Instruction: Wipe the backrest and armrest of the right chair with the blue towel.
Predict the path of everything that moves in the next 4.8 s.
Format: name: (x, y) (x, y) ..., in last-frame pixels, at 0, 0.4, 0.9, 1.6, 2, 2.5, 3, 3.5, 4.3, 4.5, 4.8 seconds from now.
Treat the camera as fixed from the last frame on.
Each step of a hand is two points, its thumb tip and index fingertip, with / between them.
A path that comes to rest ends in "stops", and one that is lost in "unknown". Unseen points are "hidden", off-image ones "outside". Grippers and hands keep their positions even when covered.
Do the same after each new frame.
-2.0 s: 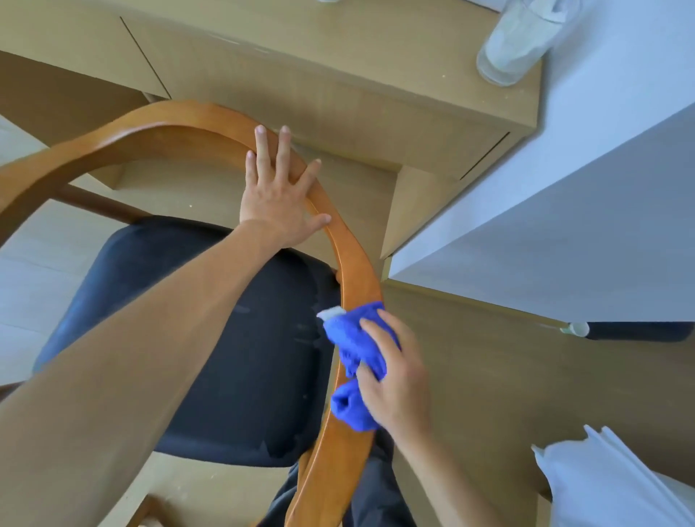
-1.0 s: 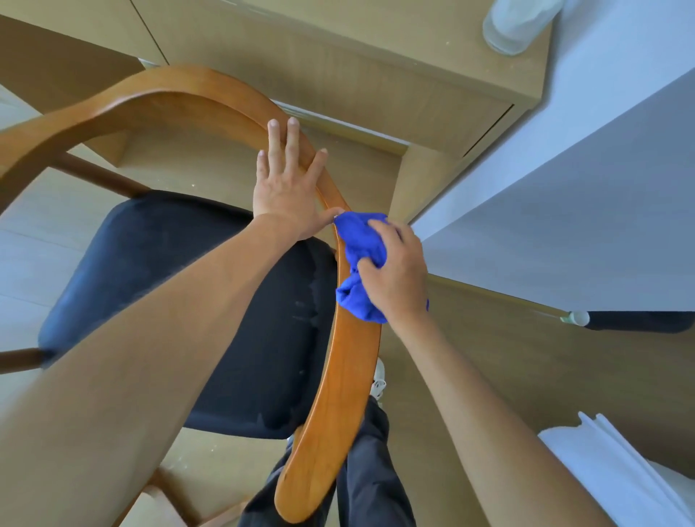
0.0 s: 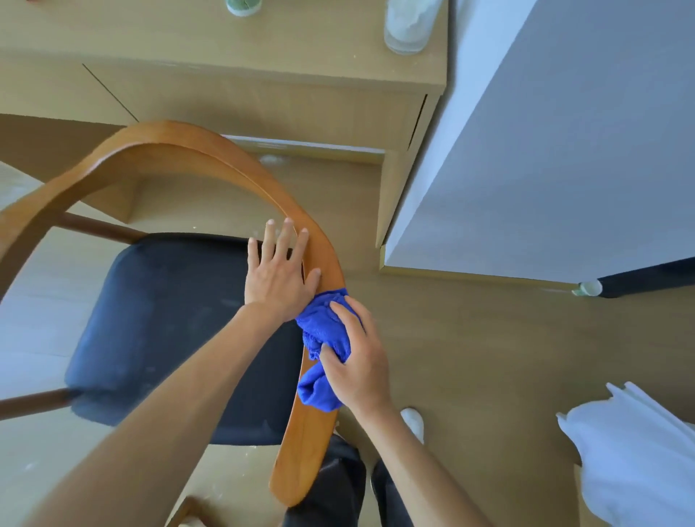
blue towel: (325, 346) (319, 452) (355, 354) (343, 424) (347, 289) (321, 233) (313, 225) (241, 145) (177, 110) (204, 120) (169, 115)
left hand: (318, 266)/(303, 225) (342, 293)/(324, 255) (338, 296)/(323, 257) (339, 292)/(323, 256) (340, 299)/(324, 257) (334, 295)/(325, 260) (288, 250)/(291, 230) (176, 125)/(131, 117) (170, 128)/(139, 122) (157, 126)/(125, 118) (23, 188)/outside
right hand: (330, 344)/(332, 304) (321, 460)/(337, 413) (365, 350)/(362, 322) (345, 419)/(352, 386) (354, 279)/(345, 263) (324, 228)/(311, 216) (318, 225)/(299, 196) (245, 143)/(244, 116) (176, 99)/(175, 92) (205, 116)/(202, 102) (164, 112)/(165, 102)

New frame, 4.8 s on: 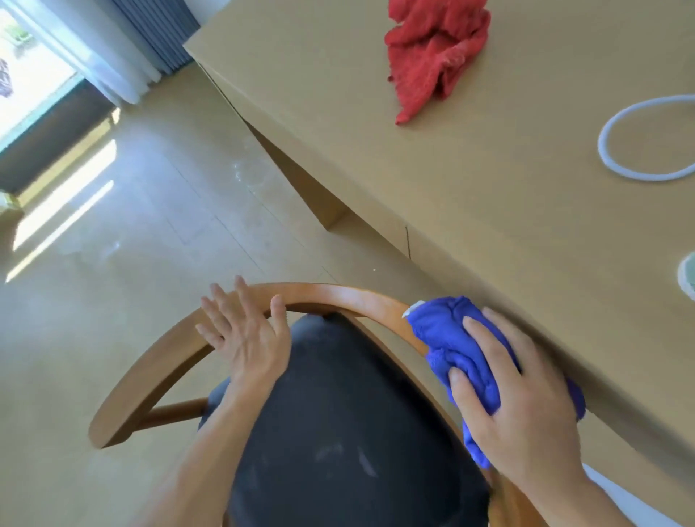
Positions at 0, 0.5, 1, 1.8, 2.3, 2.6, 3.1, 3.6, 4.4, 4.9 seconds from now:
blue towel: (467, 359) (355, 289) (268, 286) (120, 380) (320, 287) (487, 387) (376, 322) (452, 395) (384, 324) (449, 406)
left hand: (274, 297)/(236, 278) (251, 312)/(210, 301) (244, 322)/(208, 301) (163, 429)/(133, 402) (157, 431)/(125, 401) (164, 430)/(128, 400) (164, 431)/(130, 394) (199, 415)/(169, 385) (164, 428)/(128, 396) (162, 428)/(118, 403)
right hand: (465, 364)/(469, 323) (336, 290)/(340, 261) (248, 294)/(254, 264) (79, 412)/(98, 396) (303, 293)/(310, 264) (470, 402)/(494, 353) (372, 337)/(354, 323) (452, 423)/(439, 413) (391, 363)/(390, 353) (465, 430)/(443, 431)

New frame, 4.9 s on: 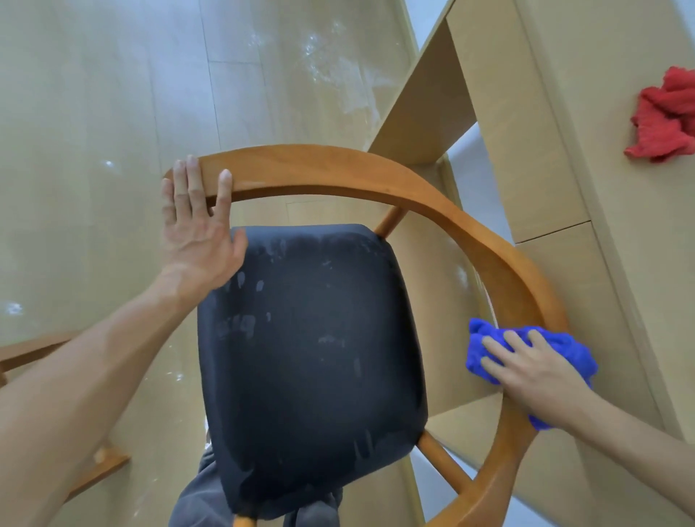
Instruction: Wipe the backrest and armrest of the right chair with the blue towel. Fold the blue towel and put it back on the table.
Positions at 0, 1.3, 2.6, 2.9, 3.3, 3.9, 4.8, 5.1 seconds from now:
blue towel: (527, 353) outside (453, 510) outside outside hidden hidden hidden
left hand: (235, 227)/(218, 170) (239, 228)/(226, 171) (230, 229)/(220, 177) (234, 299)/(228, 286) (388, 491)/(383, 480) unknown
right hand: (525, 373)/(511, 366) outside (427, 490)/(427, 466) (306, 516)/(308, 483) outside/(432, 421) unknown

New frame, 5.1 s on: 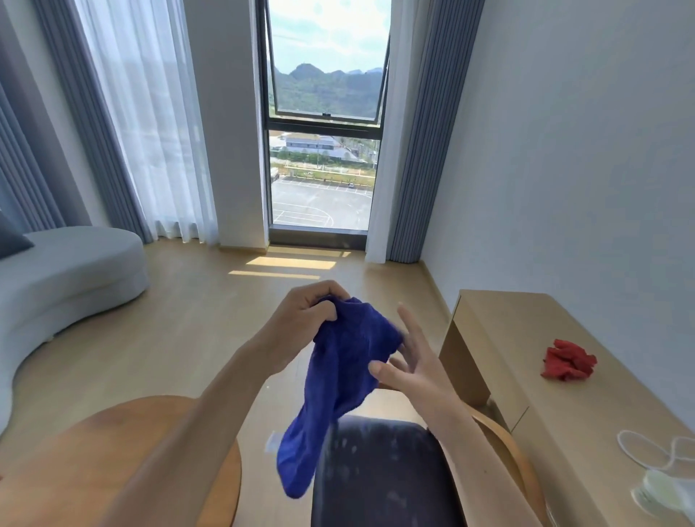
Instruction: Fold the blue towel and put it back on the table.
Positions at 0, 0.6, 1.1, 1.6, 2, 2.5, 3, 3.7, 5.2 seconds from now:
blue towel: (339, 375) (311, 395) (330, 401) (337, 384) (322, 349) (314, 368) (308, 382) (311, 378) (36, 498)
left hand: (327, 312)/(352, 313) (274, 331)/(309, 326) (275, 335)/(298, 338) (287, 326)/(305, 310) (298, 313)/(306, 311) (290, 348)/(303, 318) (265, 325)/(271, 323) (256, 357)/(268, 327) outside
right hand: (362, 361)/(385, 310) (336, 361)/(333, 333) (337, 349)/(338, 345) (368, 355)/(362, 345) (359, 291)/(355, 282) (359, 336)/(362, 292) (350, 355)/(355, 314) (357, 340)/(339, 322) (93, 447)/(84, 434)

